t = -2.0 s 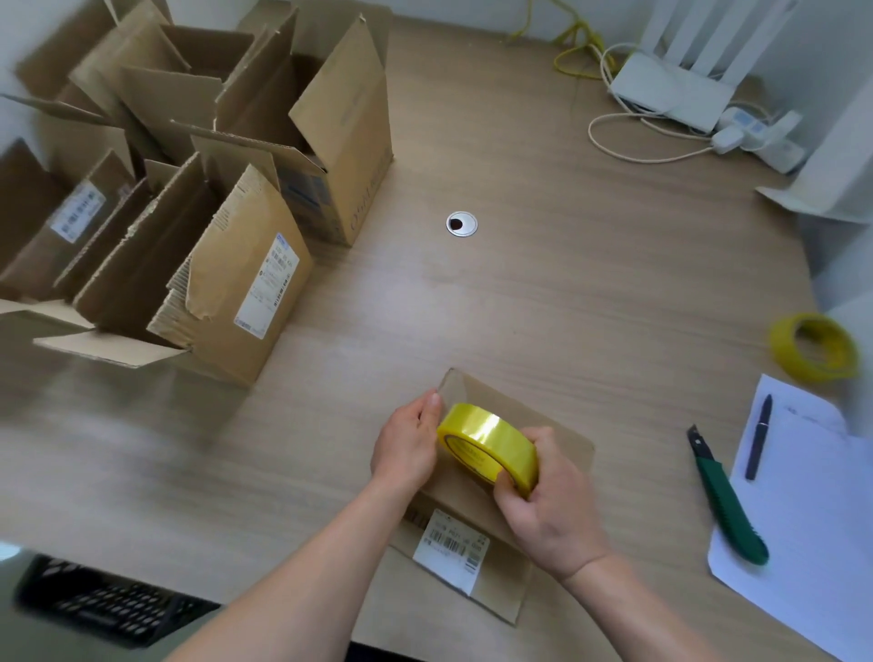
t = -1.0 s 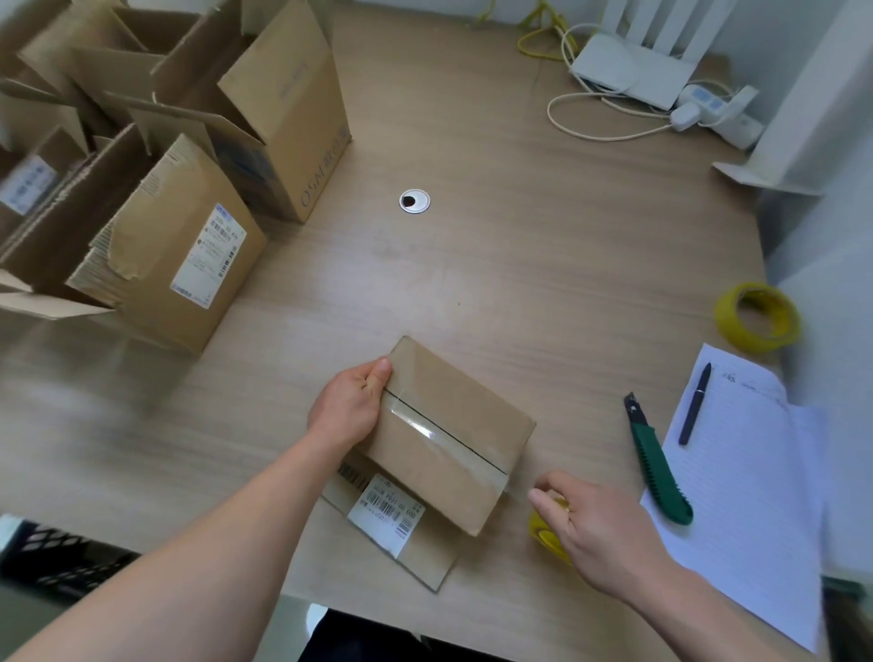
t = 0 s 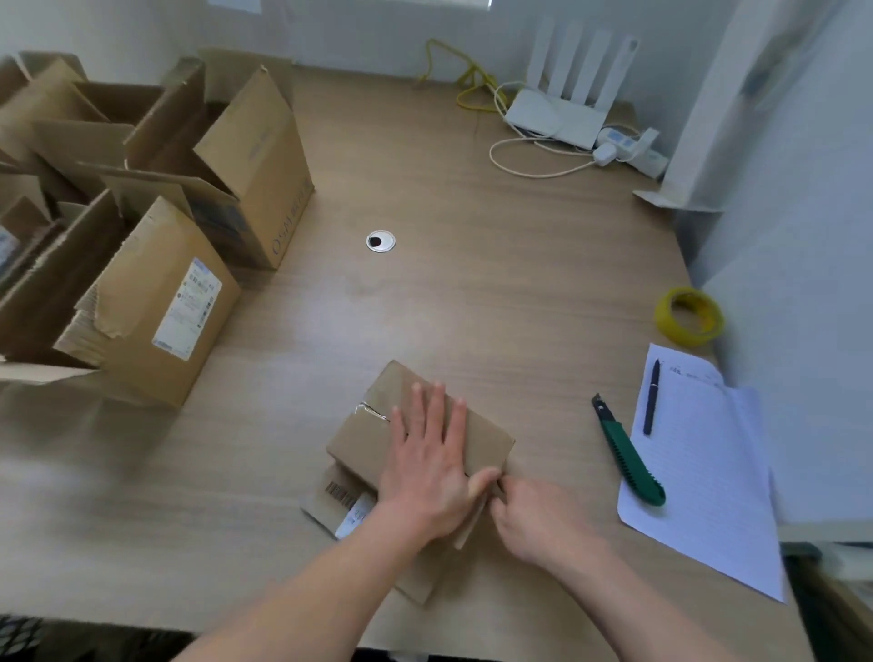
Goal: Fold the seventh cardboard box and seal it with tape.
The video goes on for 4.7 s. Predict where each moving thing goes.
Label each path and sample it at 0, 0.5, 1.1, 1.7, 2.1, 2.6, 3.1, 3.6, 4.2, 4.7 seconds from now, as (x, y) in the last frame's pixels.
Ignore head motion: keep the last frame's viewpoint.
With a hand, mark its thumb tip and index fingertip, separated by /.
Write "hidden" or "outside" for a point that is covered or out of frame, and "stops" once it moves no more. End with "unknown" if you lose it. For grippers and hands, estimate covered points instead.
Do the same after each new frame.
small cardboard box: (409, 448) (412, 439) (428, 439) (421, 428) (421, 428) (421, 428) (421, 428) (421, 428) (421, 436) (418, 443)
yellow tape roll: hidden hidden hidden (516, 590) (531, 572) (519, 582) (522, 584) (516, 594) (511, 579) (514, 640)
green utility knife: (628, 452) (628, 452) (628, 452) (628, 452) (628, 452) (631, 430) (560, 500) (581, 478) (633, 475) (633, 475)
left hand: (495, 452)/(454, 386) (468, 469)/(455, 396) (432, 428)/(416, 357) (476, 522)/(485, 529) (495, 534)/(499, 528) (500, 513)/(498, 531) (501, 514)/(501, 534) (499, 529)/(487, 545) (500, 516)/(486, 504) (525, 587)/(507, 587)
right hand: (490, 489)/(497, 492) (483, 490)/(495, 500) (486, 504)/(498, 536) (481, 535)/(486, 506) (579, 474)/(583, 441) (633, 454)/(624, 429) (573, 506)/(536, 490) (602, 481)/(575, 475) (482, 508)/(462, 484) (480, 499)/(479, 484)

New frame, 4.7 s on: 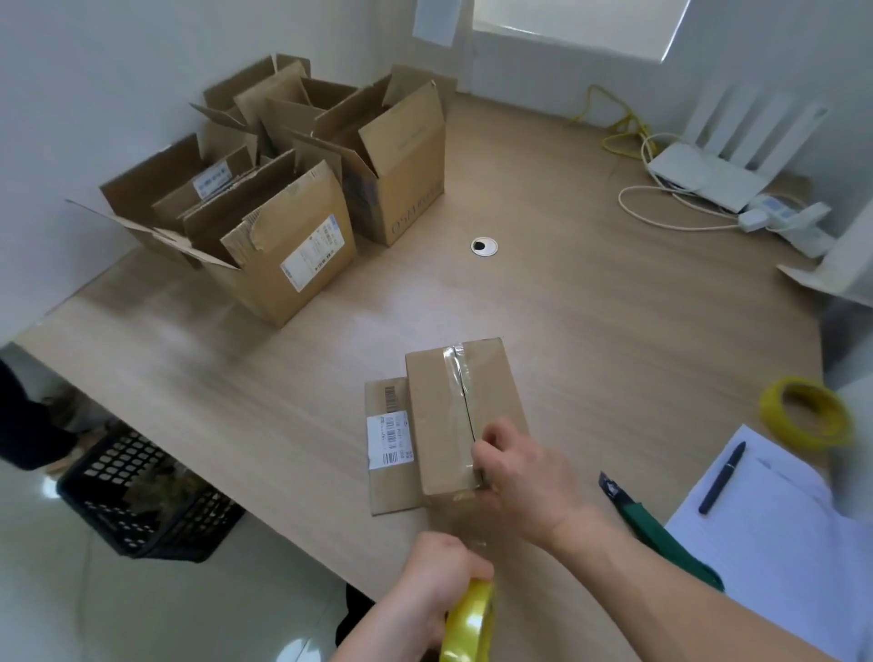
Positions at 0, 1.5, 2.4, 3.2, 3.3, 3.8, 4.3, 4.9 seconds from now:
small cardboard box: (452, 423) (475, 383) stops
yellow tape roll: (469, 624) (492, 448) (584, 442) (568, 461) (563, 466) (551, 456) (533, 463) (544, 462)
left hand: (500, 584)/(480, 571) (499, 382)/(498, 382) (439, 442)/(438, 465) (420, 406)/(425, 406) (418, 412)/(425, 408) (415, 412)/(420, 398) (411, 410)/(407, 422) (415, 412)/(417, 395)
right hand: (487, 488)/(491, 472) (486, 378)/(478, 400) (543, 450)/(553, 396) (514, 456)/(528, 421) (508, 459)/(526, 422) (500, 454)/(518, 405) (496, 466)/(510, 412) (494, 462)/(508, 415)

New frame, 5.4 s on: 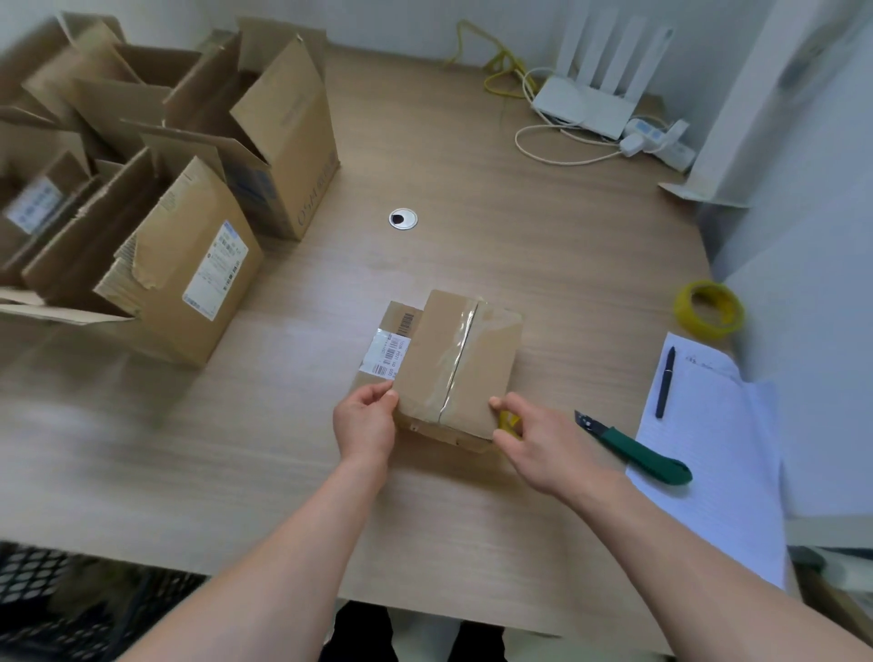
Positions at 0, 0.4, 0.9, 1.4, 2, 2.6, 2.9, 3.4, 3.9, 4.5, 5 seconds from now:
small cardboard box: (453, 367) (493, 381) (490, 383) (490, 382) (489, 371) (489, 371) (489, 371) (489, 371) (489, 371) (480, 349) (472, 372)
yellow tape roll: (511, 422) (494, 503) (502, 502) (522, 512) (506, 507) (499, 503) (498, 505) (494, 526) (464, 499) (365, 510) (372, 490)
green utility knife: (634, 450) (634, 450) (634, 450) (634, 450) (624, 442) (517, 466) (510, 464) (508, 446) (623, 431) (643, 444) (643, 444)
left hand: (394, 393)/(398, 383) (418, 360)/(434, 356) (483, 475)/(494, 470) (485, 465)/(496, 457) (479, 462)/(485, 457) (474, 460)/(480, 456) (478, 458)/(481, 456) (472, 470)/(475, 477) (479, 445)/(482, 452) (397, 466)/(395, 473) (411, 452)/(406, 457)
right hand: (496, 431)/(488, 402) (475, 467)/(491, 427) (494, 466)/(489, 425) (499, 473)/(483, 434) (640, 459)/(639, 464) (525, 461)/(506, 437) (521, 455)/(500, 433) (526, 434)/(503, 423) (621, 445)/(616, 424) (420, 400)/(442, 350) (462, 308)/(491, 264)

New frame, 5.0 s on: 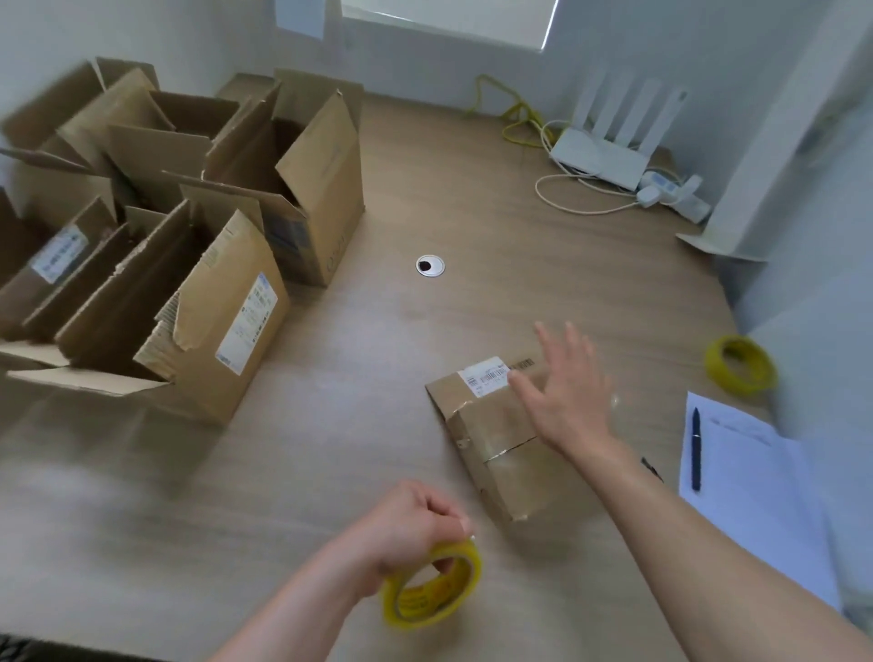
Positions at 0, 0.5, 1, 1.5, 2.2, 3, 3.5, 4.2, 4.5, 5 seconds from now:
yellow tape roll: (431, 583) (402, 478) hidden hidden (520, 609) (659, 629) (742, 628) (702, 655) (659, 525) (610, 486)
left hand: (468, 536)/(468, 546) (427, 429)/(429, 438) (487, 511)/(481, 517) (476, 512)/(477, 518) (530, 542)/(541, 549) (596, 548)/(614, 519) (705, 590)/(658, 542) (588, 574)/(603, 590) (500, 541)/(512, 559) (474, 507)/(487, 514)
right hand: (511, 371)/(537, 325) (542, 473)/(563, 466) (547, 504)/(534, 472) (525, 517)/(545, 492) (550, 613)/(538, 528) (617, 550)/(615, 564) (672, 560)/(646, 561) outside/(637, 571) (636, 535)/(615, 493) (588, 490)/(580, 451)

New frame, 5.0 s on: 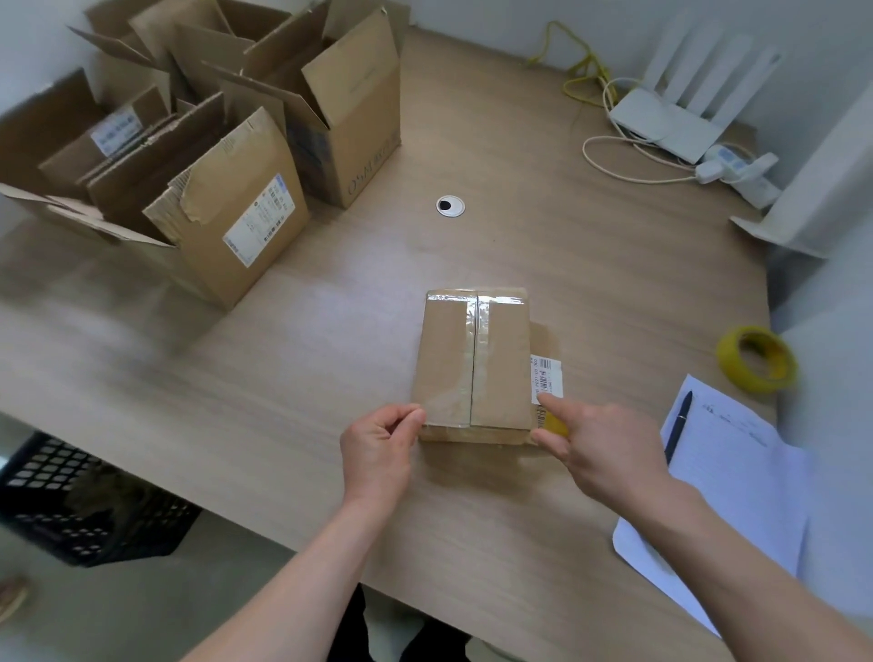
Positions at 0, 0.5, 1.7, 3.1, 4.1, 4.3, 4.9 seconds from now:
small cardboard box: (482, 366) (482, 366) (488, 359) (518, 365) (513, 364) (513, 364) (508, 359)
yellow tape roll: (557, 424) (548, 424) (545, 426) (514, 491) (517, 492) (511, 489) (522, 497)
left hand: (420, 413)/(426, 418) (415, 409)/(421, 408) (452, 424)/(452, 393) (474, 426)/(522, 386) (503, 450)/(493, 438) (500, 450)/(492, 438) (508, 448)/(521, 441)
right hand: (532, 421)/(538, 389) (523, 422)/(536, 406) (519, 428)/(532, 434) (501, 459)/(519, 402) (518, 428)/(544, 375) (519, 419)/(508, 383) (507, 419)/(506, 396)

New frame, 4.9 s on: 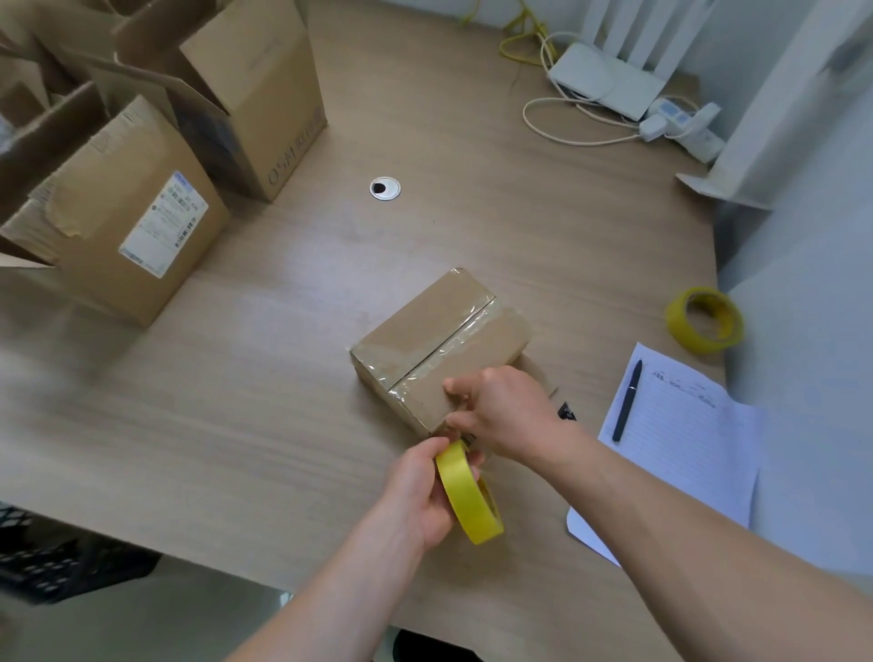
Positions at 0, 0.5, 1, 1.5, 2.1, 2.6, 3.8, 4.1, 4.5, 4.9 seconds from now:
yellow tape roll: (469, 491) (468, 491) (464, 494) (461, 499) (452, 526) (456, 519) (575, 527) (573, 536) stops
green utility knife: (566, 412) (588, 458) (512, 443) (495, 440) (517, 436) (620, 438) (633, 475) stops
left hand: (453, 443)/(466, 434) (453, 440)/(462, 442) (452, 440)/(459, 440) (452, 443)/(455, 441) (453, 466)/(453, 468) (477, 465)/(479, 467) (383, 399)/(421, 318) (382, 397)/(422, 329) (389, 394)/(416, 356) (382, 397)/(419, 343)
right hand: (448, 414)/(448, 388) (592, 496)/(595, 483) (515, 459)/(485, 419) (497, 451)/(467, 421) (517, 457)/(490, 431) (579, 472)/(594, 436) (521, 518)/(551, 517) (408, 423)/(441, 376) (433, 413)/(443, 387) (435, 442)/(434, 388)

